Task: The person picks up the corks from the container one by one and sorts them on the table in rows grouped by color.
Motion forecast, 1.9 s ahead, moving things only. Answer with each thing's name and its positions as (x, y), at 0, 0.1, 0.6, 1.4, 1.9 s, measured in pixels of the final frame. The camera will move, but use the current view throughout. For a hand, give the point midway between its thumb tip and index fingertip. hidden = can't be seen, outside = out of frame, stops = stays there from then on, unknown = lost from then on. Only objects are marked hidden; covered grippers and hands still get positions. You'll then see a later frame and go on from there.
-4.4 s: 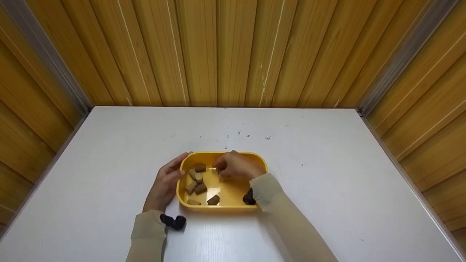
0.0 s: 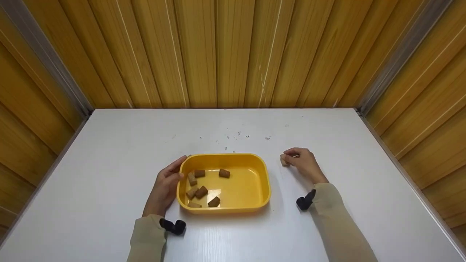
right hand: (288, 158) (288, 158) (288, 158) (286, 148) (270, 145)

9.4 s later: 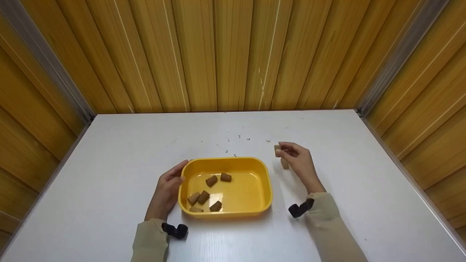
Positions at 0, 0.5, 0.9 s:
light tan cork: (277, 151) (285, 155) (292, 157)
right hand: (281, 149) (289, 155) (295, 156)

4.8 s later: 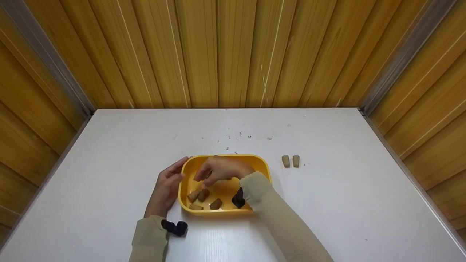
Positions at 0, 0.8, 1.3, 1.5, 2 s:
light tan cork: (194, 195) (193, 196) (197, 194) (198, 190) (205, 180)
right hand: (204, 187) (195, 201) (201, 199) (202, 194) (208, 185)

